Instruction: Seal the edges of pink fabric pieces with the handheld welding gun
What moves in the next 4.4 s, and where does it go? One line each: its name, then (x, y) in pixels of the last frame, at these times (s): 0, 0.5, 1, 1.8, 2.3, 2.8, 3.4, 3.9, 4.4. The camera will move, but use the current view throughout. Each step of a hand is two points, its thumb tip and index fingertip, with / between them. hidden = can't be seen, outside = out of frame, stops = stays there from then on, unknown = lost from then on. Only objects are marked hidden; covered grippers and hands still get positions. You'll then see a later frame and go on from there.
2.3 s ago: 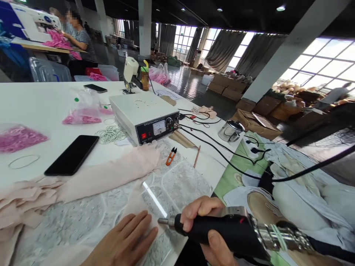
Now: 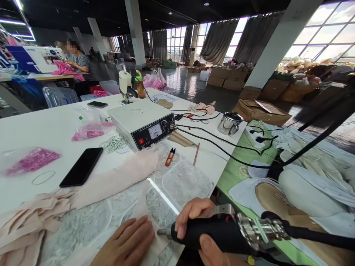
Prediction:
black handheld welding gun: (214, 233) (216, 236) (203, 228) (189, 216) (189, 191) (188, 188) (189, 182) stops
pale pink fabric piece: (136, 235) (132, 238) (105, 263) (106, 256) (141, 243) (141, 248) (140, 245) (140, 246) (139, 251)
left hand: (136, 251)/(155, 235) (134, 240)/(155, 230) (141, 242)/(154, 232) (136, 246)/(154, 235) (142, 225)/(146, 213) (148, 225)/(148, 204) (149, 226)/(151, 202) (150, 229)/(147, 208) (150, 232)/(148, 205)
right hand: (206, 241)/(195, 220) (204, 240)/(193, 222) (198, 230)/(190, 215) (182, 218)/(174, 208) (177, 192)/(175, 181) (174, 186)/(173, 177) (176, 182)/(175, 174) stops

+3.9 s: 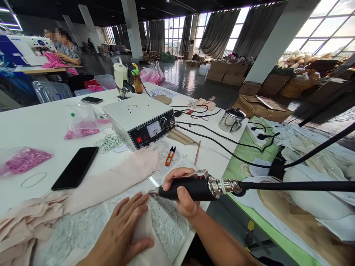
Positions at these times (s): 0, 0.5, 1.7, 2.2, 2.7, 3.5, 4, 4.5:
black handheld welding gun: (191, 188) (191, 187) (220, 244) hidden hidden (201, 221) (200, 213) (199, 207)
pale pink fabric piece: (140, 253) (138, 259) (139, 252) (140, 257) outside outside outside (104, 262)
left hand: (150, 234)/(147, 211) (150, 237)/(147, 208) (146, 225)/(151, 208) (151, 225)/(151, 210) (155, 232)/(153, 211) (159, 235)/(153, 210) (157, 230)/(149, 200) (156, 228)/(148, 199)
right hand: (178, 188)/(177, 178) (179, 187)/(178, 177) (202, 250)/(191, 227) unknown

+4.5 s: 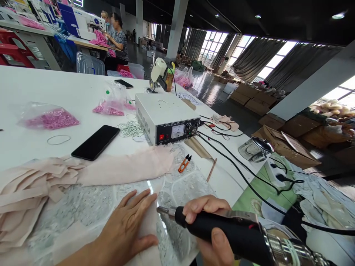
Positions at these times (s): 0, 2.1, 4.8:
black handheld welding gun: (230, 235) (222, 217) (222, 217)
pale pink fabric piece: (100, 244) outside outside
left hand: (154, 230)/(155, 197) outside unknown
right hand: (217, 229)/(207, 213) (161, 257)/(155, 248) outside

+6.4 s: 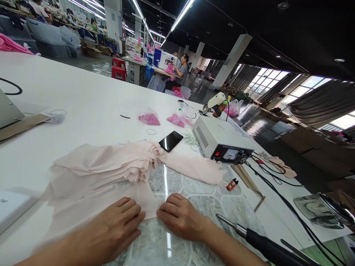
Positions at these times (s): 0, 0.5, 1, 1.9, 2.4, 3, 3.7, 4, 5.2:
pale pink fabric piece: (97, 208) (86, 211) (92, 160) (170, 144) stops
pale pink fabric piece: hidden hidden hidden (196, 164) (197, 183) (169, 220) (173, 217) (175, 218) (186, 207)
left hand: (140, 224)/(144, 225) (125, 207)/(129, 215) unknown
right hand: (162, 216)/(156, 218) (164, 194)/(157, 199) (143, 133)/(144, 132) (209, 190)/(206, 193) (205, 205)/(202, 189) (199, 222)/(194, 215) (207, 218)/(205, 221) (195, 238)/(196, 213) (255, 246)/(247, 251)

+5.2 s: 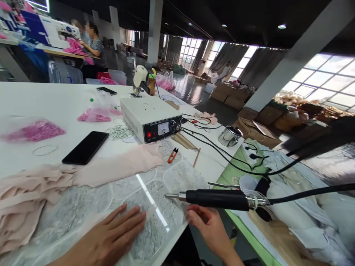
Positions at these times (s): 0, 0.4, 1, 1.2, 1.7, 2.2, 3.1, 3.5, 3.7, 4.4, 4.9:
black handheld welding gun: (219, 199) (221, 198) (212, 189) (203, 187) (190, 187) (181, 186) (170, 187) (165, 190) (160, 193) (157, 194) (162, 203)
pale pink fabric piece: (105, 236) (105, 234) (103, 231) (98, 233) (98, 233) (95, 236) (91, 244) (87, 252) (84, 254) (90, 250) (89, 250)
right hand: (188, 210)/(187, 216) (218, 200)/(213, 184) (219, 189)/(208, 185) (210, 194)/(200, 190) (200, 197)/(193, 191) (196, 198)/(189, 192) (188, 194)/(182, 190) (185, 195)/(180, 194) (184, 199)/(179, 197) (180, 203)/(174, 198) (183, 209)/(176, 205)

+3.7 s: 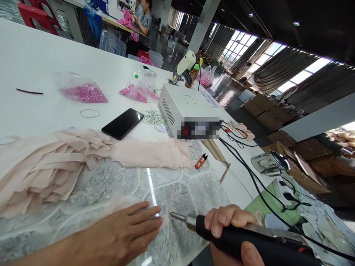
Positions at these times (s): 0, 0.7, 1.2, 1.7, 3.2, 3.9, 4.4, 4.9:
black handheld welding gun: (261, 245) (262, 252) (261, 263) outside (269, 262) (270, 261) (264, 252) (265, 249)
pale pink fabric piece: (108, 229) (113, 226) (113, 228) (112, 230) (91, 254) (84, 255) (77, 265) (80, 262)
left hand: (140, 235)/(163, 236) (136, 233)/(164, 230) (135, 232)/(166, 232) (137, 231)/(165, 234) (139, 238)/(155, 233) (138, 242)/(149, 235) (131, 245)/(146, 238) (136, 246)/(177, 234)
right hand: (249, 240)/(234, 228) (248, 246)/(232, 231) (249, 255)/(232, 240) (262, 258)/(245, 238) (244, 243)/(237, 227) (243, 240)/(237, 226) (239, 232)/(234, 221) (241, 231)/(232, 218)

